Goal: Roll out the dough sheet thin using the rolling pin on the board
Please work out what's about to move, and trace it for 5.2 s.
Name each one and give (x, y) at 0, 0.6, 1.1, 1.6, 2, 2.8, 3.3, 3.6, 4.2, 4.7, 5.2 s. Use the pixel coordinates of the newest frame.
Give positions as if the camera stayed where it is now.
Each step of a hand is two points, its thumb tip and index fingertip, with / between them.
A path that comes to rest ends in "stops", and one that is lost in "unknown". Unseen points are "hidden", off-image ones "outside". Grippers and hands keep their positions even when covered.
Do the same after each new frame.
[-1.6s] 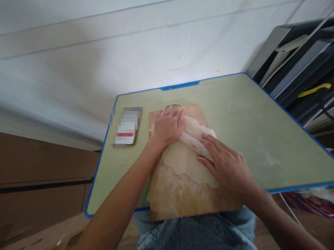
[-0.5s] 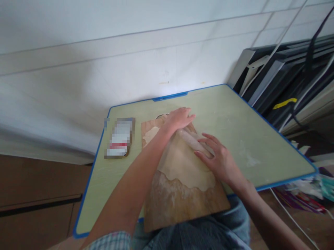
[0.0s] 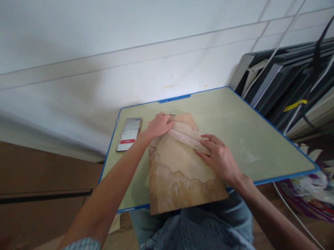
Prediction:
floured wooden rolling pin: (187, 140) (187, 139) (175, 148) (178, 146) (180, 141) (182, 138) (185, 136) (186, 136) (180, 139) (186, 149) (186, 142)
left hand: (172, 123)/(171, 122) (169, 124)/(168, 125) (157, 141)/(157, 137) (164, 130)/(164, 122) (170, 122)/(168, 116) (176, 112)/(174, 110) (179, 106)/(178, 108) (182, 104)/(181, 107) (173, 117)/(171, 115) (175, 145)/(173, 133) (176, 135)/(172, 127)
right hand: (197, 149)/(196, 144) (200, 147)/(196, 143) (191, 151)/(192, 148) (184, 153)/(189, 143) (185, 149)/(185, 137) (186, 147)/(186, 127) (188, 147)/(185, 126) (189, 144)/(186, 126) (186, 146)/(183, 139) (206, 154)/(198, 147) (192, 143)/(193, 129)

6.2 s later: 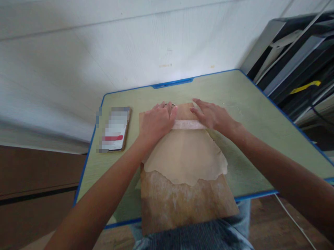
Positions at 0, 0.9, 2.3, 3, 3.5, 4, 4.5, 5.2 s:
floured wooden rolling pin: (185, 125) (184, 117) (177, 128) (173, 119) (176, 129) (182, 146) (155, 127) (132, 120)
pale dough sheet: (184, 153) (184, 153) (184, 153) (184, 153) (184, 153) (184, 153) (182, 153) (186, 143)
left hand: (175, 108)/(172, 107) (171, 92)/(169, 103) (164, 118)/(156, 117) (158, 95)/(153, 108) (161, 120)/(154, 112) (160, 157)/(160, 146) (131, 151)/(129, 144) (120, 152)/(116, 146)
right hand: (191, 109)/(193, 101) (194, 96)/(199, 95) (185, 112)/(184, 103) (182, 103)/(186, 87) (183, 122)/(183, 113) (212, 128)/(207, 116) (207, 130)/(206, 125) (202, 142)/(195, 131)

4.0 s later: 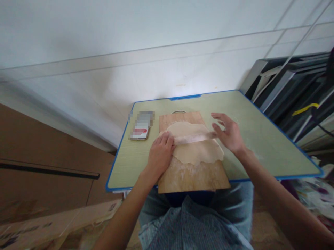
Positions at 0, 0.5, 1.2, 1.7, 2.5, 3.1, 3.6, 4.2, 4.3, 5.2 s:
floured wooden rolling pin: (189, 139) (171, 123) (157, 117) (178, 127) (178, 132) (177, 120) (177, 122) (179, 129) (181, 128) (180, 121)
left hand: (172, 145)/(173, 138) (154, 137)/(153, 133) (147, 137)/(144, 133) (160, 141)/(159, 137) (170, 132)/(167, 126) (166, 109)/(163, 115) (168, 114)/(165, 119) (169, 133)/(168, 127) (171, 133)/(170, 128) (176, 110)/(169, 116)
right hand: (211, 125)/(208, 118) (208, 128)/(209, 126) (204, 136)/(200, 130) (209, 143)/(204, 142) (187, 129)/(185, 121) (187, 108)/(187, 107) (184, 111)/(184, 113) (187, 128)/(189, 124) (190, 129)/(191, 124) (187, 112)/(189, 117)

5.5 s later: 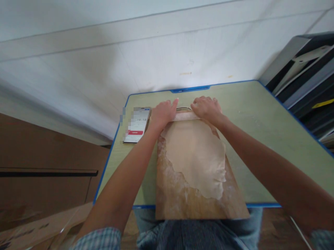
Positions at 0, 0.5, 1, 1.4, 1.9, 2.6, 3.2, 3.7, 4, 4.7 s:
floured wooden rolling pin: (184, 117) (184, 117) (186, 129) (186, 128) (183, 119) (184, 122) (185, 133) (183, 121) (183, 117) (184, 125)
left hand: (177, 100)/(170, 108) (179, 106)/(172, 108) (184, 133)/(176, 124) (182, 127)/(176, 123) (176, 108)/(171, 114) (176, 115)/(173, 117) (183, 139)/(172, 122) (177, 112)/(171, 109) (174, 107)/(170, 107) (177, 120)/(174, 116)
right hand: (194, 105)/(194, 107) (192, 105)/(193, 105) (198, 128)/(197, 122) (193, 124)/(195, 117) (191, 107)/(191, 110) (192, 114)/(193, 117) (195, 136)/(197, 123) (189, 113)/(190, 105) (190, 108)/(191, 99) (192, 123)/(192, 119)

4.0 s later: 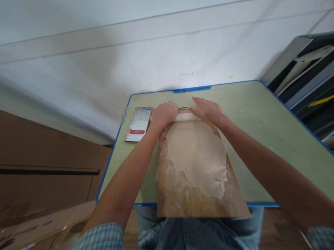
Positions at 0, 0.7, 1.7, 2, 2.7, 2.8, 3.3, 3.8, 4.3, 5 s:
floured wooden rolling pin: (184, 117) (186, 125) (186, 121) (185, 117) (186, 126) (187, 129) (187, 142) (188, 129) (189, 121) (189, 139)
left hand: (176, 107)/(171, 107) (178, 120)/(176, 116) (182, 108)/(174, 99) (182, 102)/(174, 98) (182, 121)/(177, 117) (182, 127)/(178, 122) (185, 149)/(177, 133) (186, 118)/(180, 115) (188, 105)/(180, 107) (188, 143)/(180, 134)
right hand: (191, 108)/(192, 99) (194, 122)/(193, 118) (193, 113)/(194, 108) (193, 108)/(194, 102) (194, 124)/(195, 120) (194, 131)/(197, 126) (198, 154)/(201, 137) (196, 125)/(198, 114) (198, 111)/(197, 107) (202, 141)/(201, 130)

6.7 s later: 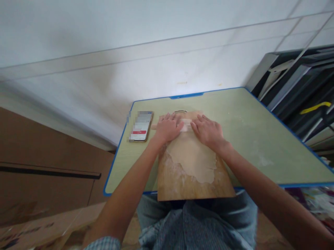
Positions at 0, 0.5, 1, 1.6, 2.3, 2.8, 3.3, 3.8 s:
floured wooden rolling pin: (184, 128) (183, 135) (184, 126) (185, 125) (181, 137) (181, 131) (181, 122) (182, 126)
left hand: (183, 122)/(180, 119) (183, 137)/(180, 126) (184, 116)/(182, 114) (184, 116)/(181, 116) (184, 142)/(178, 128) (182, 125)/(178, 121) (178, 112)/(175, 115) (179, 121)/(176, 120)
right hand: (192, 124)/(194, 125) (191, 139)/(194, 129) (194, 118)/(195, 116) (195, 117)/(195, 119) (192, 144)/(191, 130) (185, 129)/(187, 119) (188, 113)/(188, 110) (189, 121)/(190, 121)

